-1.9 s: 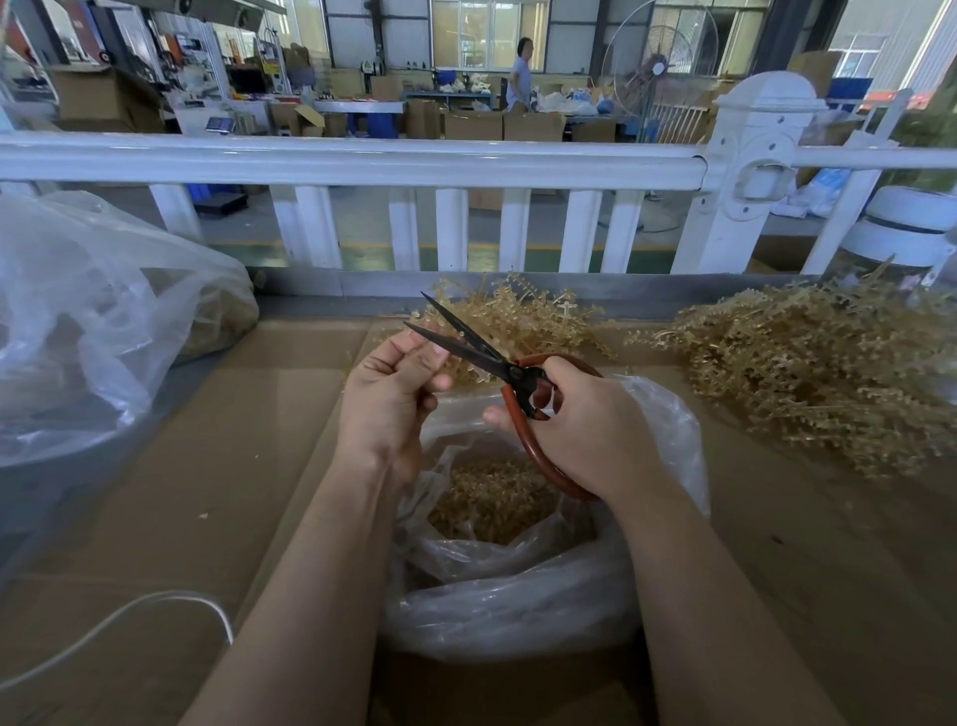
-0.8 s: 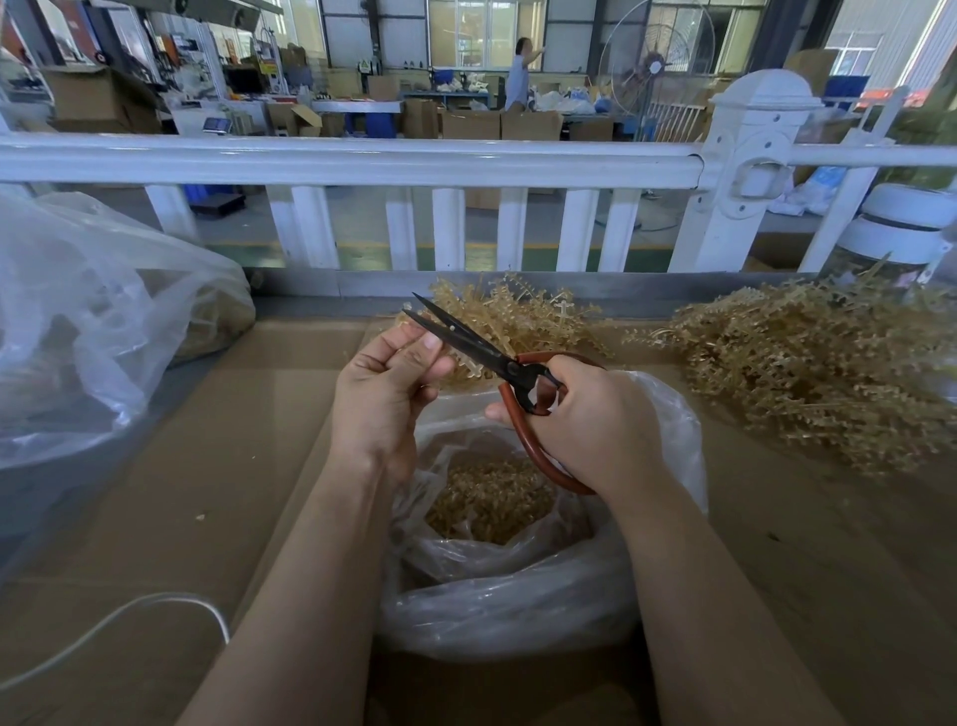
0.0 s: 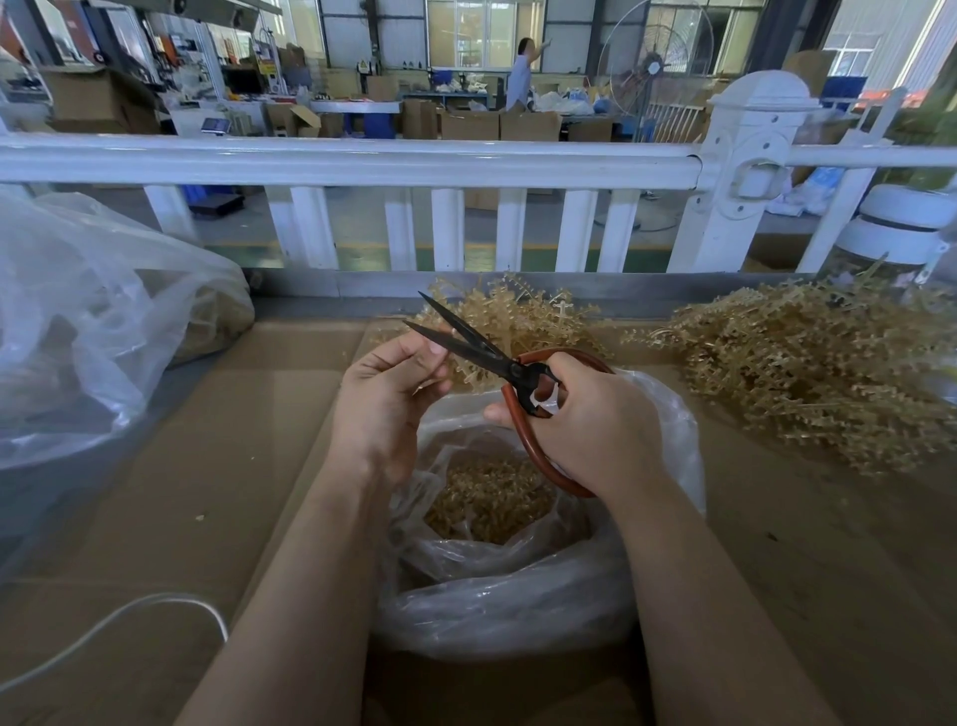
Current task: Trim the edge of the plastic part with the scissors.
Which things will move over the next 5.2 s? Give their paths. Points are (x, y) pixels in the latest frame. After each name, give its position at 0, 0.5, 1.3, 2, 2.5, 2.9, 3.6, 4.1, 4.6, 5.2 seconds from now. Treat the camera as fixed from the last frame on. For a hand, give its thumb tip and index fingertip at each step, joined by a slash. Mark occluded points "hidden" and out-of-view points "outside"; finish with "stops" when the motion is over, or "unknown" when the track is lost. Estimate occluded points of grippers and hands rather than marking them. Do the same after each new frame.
golden branched plastic part: (450, 359) (451, 362) (459, 366) (453, 363) (454, 370) (454, 372) (462, 374) (461, 375) stops
left hand: (450, 351)/(451, 352) (443, 348)/(450, 342) (455, 354)/(456, 360) (433, 338)/(442, 327) (427, 340)/(440, 347) (428, 338)/(441, 346) (443, 340)/(455, 335) (440, 339)/(453, 340) (446, 344)/(455, 345) (443, 344)/(456, 354)

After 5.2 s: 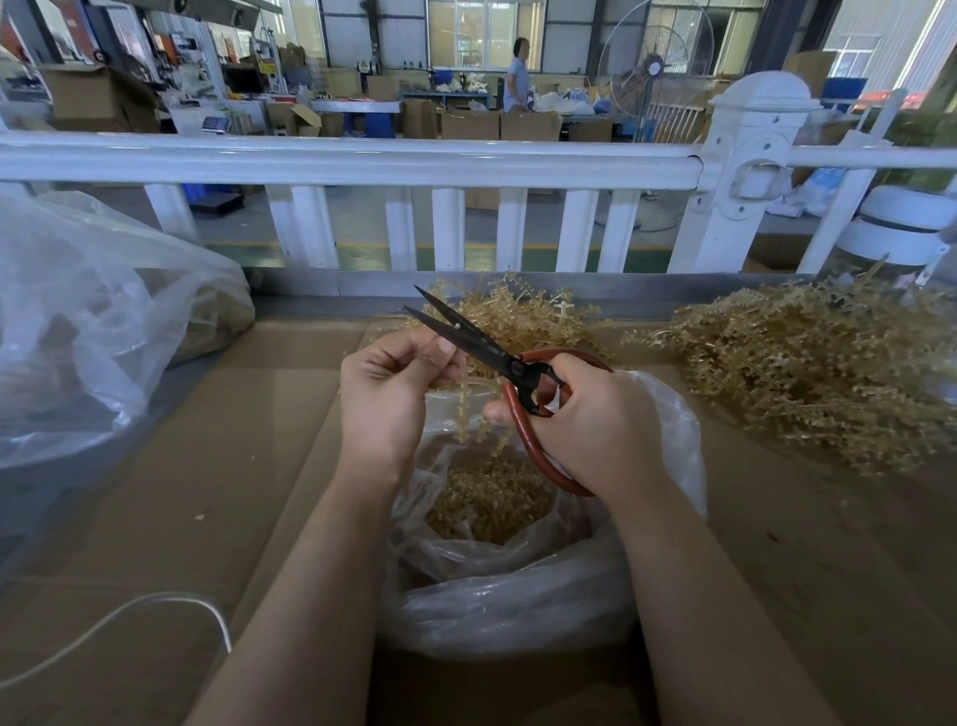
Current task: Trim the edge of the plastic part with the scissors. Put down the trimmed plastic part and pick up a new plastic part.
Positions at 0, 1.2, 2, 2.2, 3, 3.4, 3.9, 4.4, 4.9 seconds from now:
red-handled scissors: (523, 376) (559, 344) (561, 338) (558, 339) (573, 334) (571, 334) (565, 338) (555, 351) (576, 339)
golden branched plastic part: (464, 382) (468, 360) (467, 358) (459, 358) (344, 376) (293, 370) (276, 400) stops
left hand: (446, 343)/(459, 353) (407, 326)/(420, 317) (407, 323)/(419, 311) (403, 323)/(411, 311) (293, 397)/(287, 391) (269, 402)/(265, 390) (380, 338)/(326, 307) (455, 371)/(450, 365) (538, 394)/(535, 380)
right hand: (486, 400)/(523, 388) (521, 359)/(542, 398) (523, 368)/(523, 384) (522, 369)/(521, 383) (533, 357)/(537, 378) (534, 358)/(534, 380) (533, 361)/(536, 389) (523, 368)/(526, 392) (543, 345)/(536, 380)

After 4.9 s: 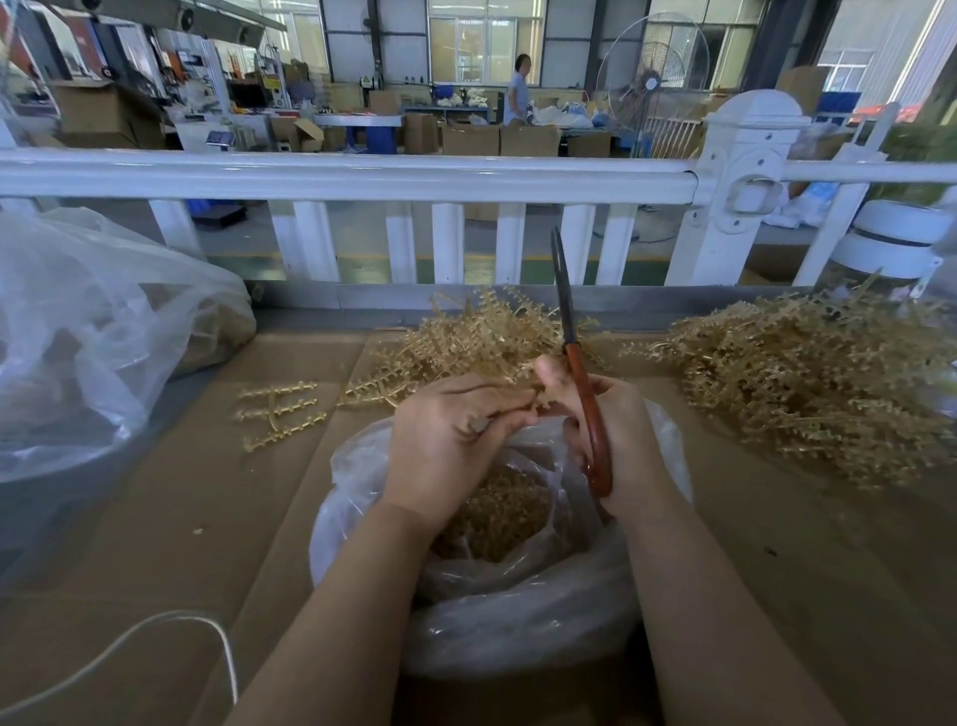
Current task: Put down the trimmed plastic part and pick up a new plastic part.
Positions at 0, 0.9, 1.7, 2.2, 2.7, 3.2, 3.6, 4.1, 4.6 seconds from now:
red-handled scissors: (573, 353) (576, 341) (624, 325) (647, 332) (606, 335) (613, 331) (623, 333) (598, 340) (592, 340)
golden branched plastic part: (508, 392) (512, 386) (508, 366) (574, 366) (521, 368) (514, 363) (497, 378) (493, 390) (528, 414)
left hand: (535, 408)/(533, 394) (477, 394)/(482, 368) (416, 350)/(415, 324) (417, 362)/(423, 345) (476, 355)/(491, 357) (472, 375)/(480, 359) (449, 360)/(456, 352) (457, 373)/(464, 359) (543, 412)/(544, 375)
right hand: (540, 359)/(534, 394) (538, 403)/(542, 384) (573, 371)/(574, 358) (575, 359)/(594, 346) (546, 378)/(556, 366) (547, 372)/(556, 369) (584, 337)/(571, 363) (542, 364)/(552, 380) (540, 356)/(526, 375)

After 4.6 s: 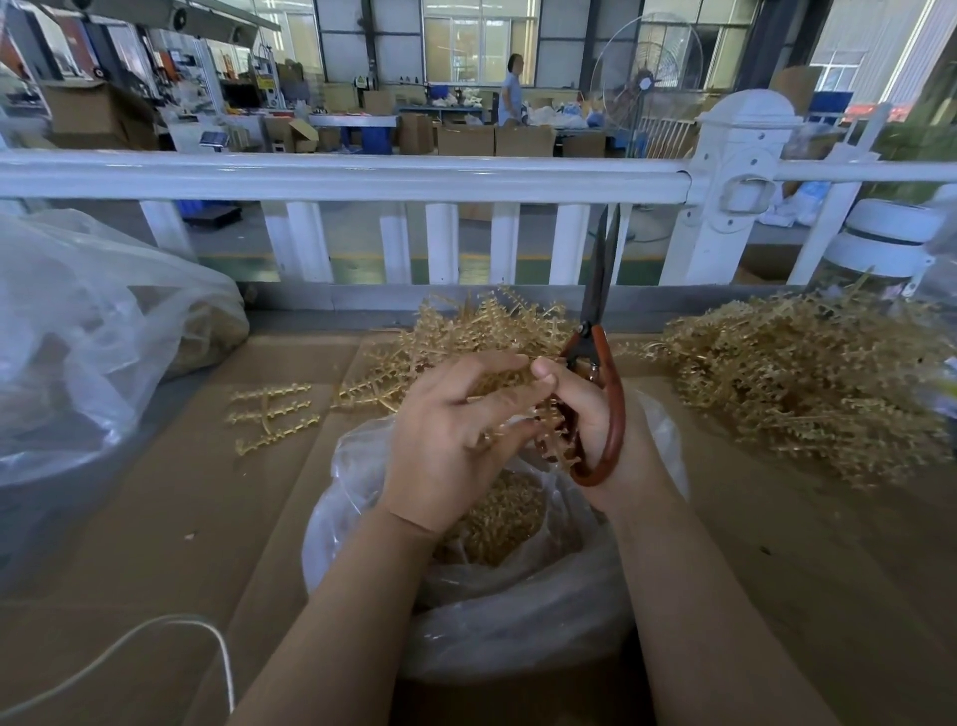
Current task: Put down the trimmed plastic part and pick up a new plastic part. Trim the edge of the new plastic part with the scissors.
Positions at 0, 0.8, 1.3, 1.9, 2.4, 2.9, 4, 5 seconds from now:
red-handled scissors: (588, 340) (558, 349) (569, 340) (547, 350) (523, 390) (517, 399) (512, 403) (508, 406)
golden branched plastic part: (523, 415) (481, 396) (468, 399) (456, 398) (428, 393) (424, 394) (417, 396) (413, 400)
left hand: (538, 413)/(539, 375) (476, 367)/(473, 367) (513, 400)/(509, 391) (501, 391)/(487, 390) (468, 373)/(460, 377) (465, 372)/(456, 371) (458, 368)/(459, 363) (461, 394)/(461, 391)
right hand: (535, 356)/(521, 375) (509, 396)/(508, 387) (516, 389)/(520, 377) (496, 387)/(512, 384) (480, 416)/(507, 402) (480, 437)/(508, 410) (475, 439)/(500, 415) (472, 442)/(504, 421)

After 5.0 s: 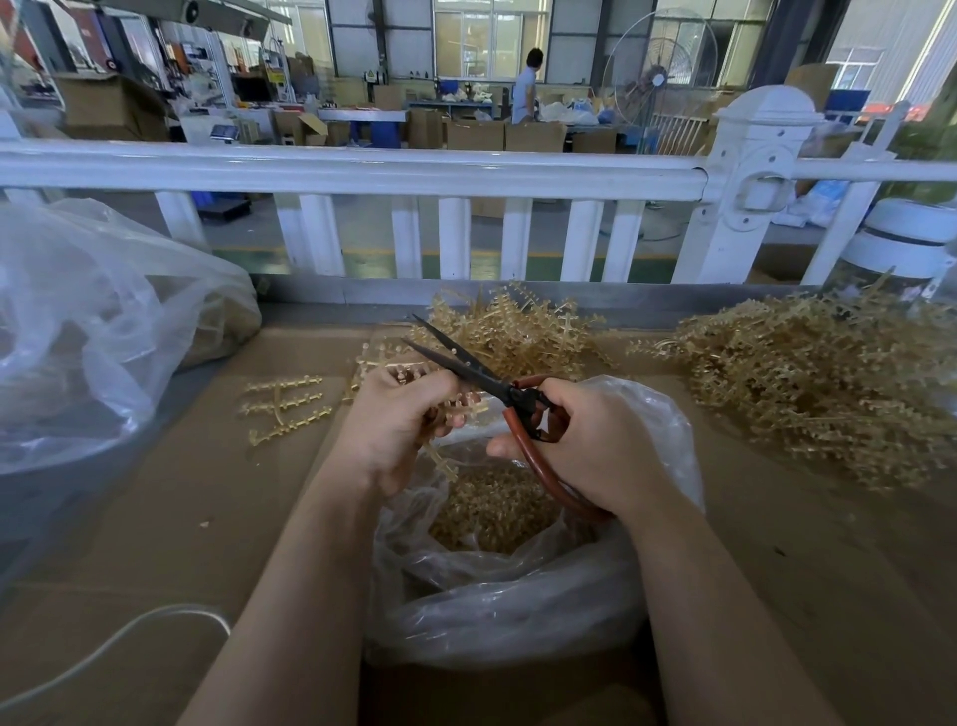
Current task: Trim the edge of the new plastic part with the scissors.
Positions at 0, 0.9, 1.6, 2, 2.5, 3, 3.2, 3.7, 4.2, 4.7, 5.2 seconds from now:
golden branched plastic part: (428, 394) (435, 378) (443, 385) (443, 385) (448, 394) (452, 405) (451, 406) (442, 395) (441, 394) (445, 394) (452, 397)
left hand: (476, 388)/(476, 385) (464, 366)/(470, 369) (460, 373)/(470, 372) (459, 375)/(472, 375) (465, 385)/(477, 387) (459, 390)/(470, 399) (465, 392)/(470, 395) (449, 364)/(452, 379) (448, 361)/(453, 369) (452, 361)/(456, 373) (462, 367)/(466, 374)
right hand: (487, 436)/(517, 416) (489, 427)/(515, 400) (493, 430)/(526, 404) (492, 426)/(526, 409) (491, 429)/(529, 412) (495, 432)/(525, 415) (492, 432)/(525, 419) (491, 433)/(527, 421) (489, 432)/(524, 421) (490, 431)/(525, 411) (493, 428)/(538, 420)

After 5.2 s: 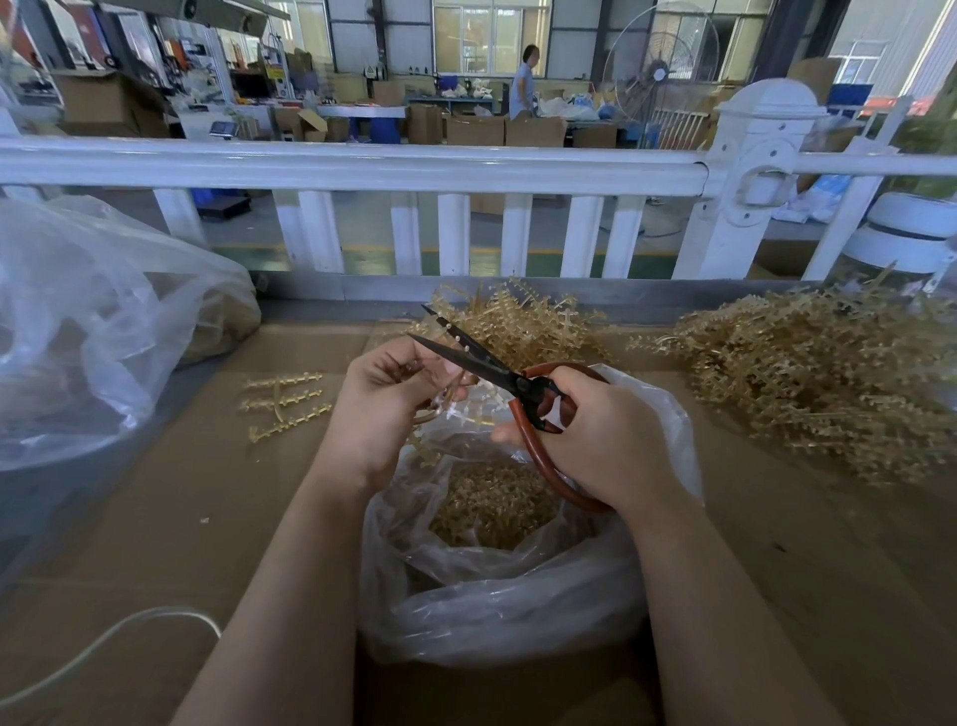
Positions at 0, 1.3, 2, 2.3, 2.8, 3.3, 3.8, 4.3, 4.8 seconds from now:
golden branched plastic part: (450, 394) (453, 402) (457, 408) (462, 406) (464, 408) (464, 405) (471, 415) (472, 415) (480, 416)
left hand: (460, 364)/(464, 371) (461, 376)/(472, 369) (474, 378)/(482, 373) (477, 376)/(470, 379) (484, 379)/(477, 370) (461, 354)/(472, 360) (471, 370)/(482, 365) (468, 372)/(477, 368) (472, 382)/(483, 369)
right hand: (491, 424)/(537, 417) (492, 424)/(526, 403) (487, 420)/(522, 400) (489, 419)/(521, 397) (491, 418)/(527, 401) (492, 417)/(521, 399) (496, 413)/(526, 397) (491, 419)/(524, 403) (491, 417)/(527, 406)

